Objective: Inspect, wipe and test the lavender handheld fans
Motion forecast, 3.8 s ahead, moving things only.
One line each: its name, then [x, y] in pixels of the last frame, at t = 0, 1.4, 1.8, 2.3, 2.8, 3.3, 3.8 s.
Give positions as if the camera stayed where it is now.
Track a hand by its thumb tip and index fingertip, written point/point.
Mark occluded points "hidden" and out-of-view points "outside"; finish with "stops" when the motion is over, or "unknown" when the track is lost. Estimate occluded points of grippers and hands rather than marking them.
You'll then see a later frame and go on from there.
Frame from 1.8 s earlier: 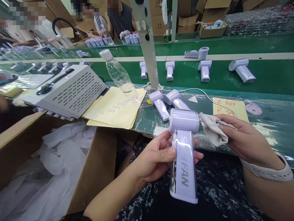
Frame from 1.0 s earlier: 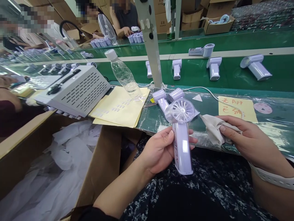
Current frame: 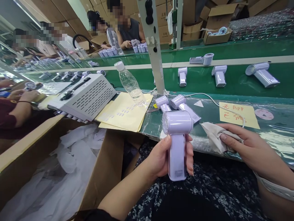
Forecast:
lavender handheld fan: [177, 141] [187, 149] [187, 148] [188, 152] [186, 150] [177, 133] [169, 125]
white wiping cloth: [217, 136] [214, 139] [211, 140] [205, 138] [194, 121] stops
left hand: [168, 132]/[191, 140] [193, 164]/[199, 156] [196, 166]/[200, 154] [195, 167]/[191, 137] [182, 144]/[183, 134] [181, 136]/[184, 134] [168, 120]/[180, 131]
right hand: [216, 133]/[210, 128] [212, 136]/[206, 131] [210, 137]/[203, 132] [202, 138]/[196, 133] [208, 119]/[207, 108] [253, 88]/[249, 86] unknown

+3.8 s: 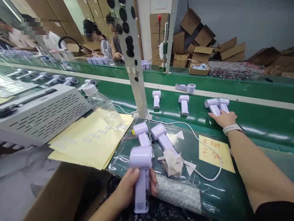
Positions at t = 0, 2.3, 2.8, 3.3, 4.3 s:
lavender handheld fan: [142, 175] [95, 217] [122, 218] outside outside
lavender handheld fan: [184, 104] hidden [206, 135] [199, 155] [199, 155]
lavender handheld fan: [157, 99] hidden [191, 140] [173, 170] [173, 170]
left hand: [140, 170]/[155, 182] [89, 202]/[113, 189] [116, 217]/[139, 199] outside/[144, 194] [100, 136]/[100, 136]

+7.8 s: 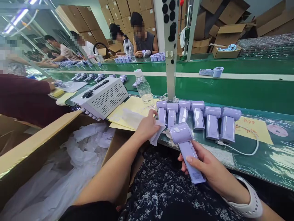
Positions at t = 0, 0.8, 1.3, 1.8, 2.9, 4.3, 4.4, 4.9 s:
lavender handheld fan: [187, 150] [180, 145] [165, 137] [168, 149] [136, 155] hidden hidden hidden
lavender handheld fan: [229, 123] [229, 123] [229, 123] [229, 123] [229, 123] [192, 144] [181, 127] [180, 118]
lavender handheld fan: [212, 122] [212, 122] [212, 122] [212, 122] [212, 122] [184, 143] [177, 141] [166, 127]
translucent white sleeve bag: [142, 123] [139, 126] [134, 129] [146, 121] hidden hidden hidden hidden
white charging cable: [256, 146] [256, 146] [256, 146] [256, 146] [256, 146] [256, 146] [237, 126] [223, 126]
left hand: [156, 127]/[157, 117] [157, 130]/[158, 130] [151, 125]/[156, 122] [158, 142]/[168, 127] [135, 157]/[136, 160] [182, 140]/[190, 135] [180, 142]/[184, 133] [151, 119]/[174, 127]
right hand: [184, 154]/[180, 143] [179, 153]/[177, 142] [169, 148]/[166, 136] [168, 141]/[157, 148] [234, 126]/[230, 126] [218, 146]/[218, 146] [218, 142]/[221, 144] [188, 154]/[188, 163]

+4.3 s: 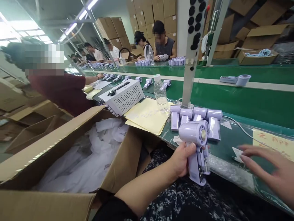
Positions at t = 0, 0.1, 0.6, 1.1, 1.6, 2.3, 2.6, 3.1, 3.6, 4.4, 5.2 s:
lavender handheld fan: [204, 153] [193, 134] [194, 125] [192, 126] [187, 126] [192, 131] [182, 124] [220, 142] [220, 147] [218, 155] [215, 151]
lavender handheld fan: [195, 150] [188, 147] [177, 131] [179, 134] [172, 131] [178, 141] [170, 129] [175, 132] [188, 142] [182, 145] [183, 141]
white charging cable: [248, 134] [261, 143] [233, 139] [231, 139] [226, 140] [226, 138] [250, 141] stops
left hand: [194, 146]/[202, 143] [192, 148]/[196, 140] [167, 121]/[187, 133] [168, 128]/[188, 136] [161, 124]/[183, 135] [163, 140]/[188, 143] [164, 126]/[181, 128] [189, 140]/[189, 127] [203, 159]/[200, 145] [195, 150]/[194, 141] [196, 149]/[194, 143]
right hand: [234, 161]/[233, 162] [235, 156]/[238, 160] [199, 162]/[197, 171] [201, 162]/[199, 174] [199, 164]/[199, 175] [203, 158]/[202, 175] [211, 149]/[208, 151] [219, 151]/[216, 142] [217, 154]/[212, 144] [218, 158]/[210, 153] [220, 155]/[210, 151]

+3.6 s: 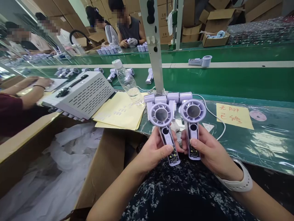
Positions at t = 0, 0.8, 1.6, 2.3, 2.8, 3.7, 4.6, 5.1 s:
white wiping cloth: [175, 128] [175, 128] [175, 128] [168, 129] [163, 131] [162, 133] [169, 104] [169, 104]
lavender handheld fan: [193, 127] [192, 135] [191, 132] [156, 143] [162, 151] [180, 164] [164, 144] [182, 135]
lavender handheld fan: [165, 131] [160, 135] [162, 131] [141, 148] [147, 151] [164, 160] [151, 151] [160, 133]
left hand: [175, 147]/[173, 132] [168, 139]/[168, 129] [169, 137]/[168, 131] [126, 139]/[149, 145] [133, 139]/[157, 153] [154, 140]/[184, 157] [141, 145]/[160, 148] [157, 132]/[164, 123]
right hand: [188, 137]/[184, 128] [189, 140]/[183, 137] [191, 136]/[184, 134] [163, 132]/[169, 141] [170, 125]/[165, 120] [164, 142]/[147, 132] [173, 118]/[177, 99] [185, 148]/[178, 126]

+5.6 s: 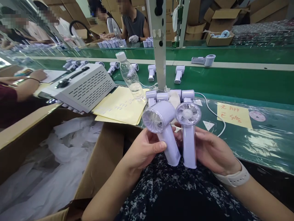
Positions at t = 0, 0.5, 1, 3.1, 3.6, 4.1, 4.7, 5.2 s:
lavender handheld fan: [187, 96] [187, 96] [187, 96] [187, 96] [187, 96] [187, 96] [188, 92] [139, 109]
lavender handheld fan: [189, 131] [194, 131] [198, 129] hidden hidden hidden outside outside
lavender handheld fan: [164, 131] [163, 130] [170, 132] [158, 130] [115, 139] [186, 108] outside outside
lavender handheld fan: [179, 74] [179, 74] [179, 74] [179, 74] [179, 74] [179, 74] [179, 74] [242, 41]
left hand: [171, 143]/[171, 126] [165, 132]/[169, 127] [169, 142]/[166, 121] [152, 114]/[141, 106] [101, 110]/[109, 96] [221, 104]/[203, 86] [193, 104]/[190, 107] [149, 116]/[146, 108]
right hand: [191, 130]/[180, 127] [196, 121]/[184, 131] [199, 120]/[192, 109] unknown

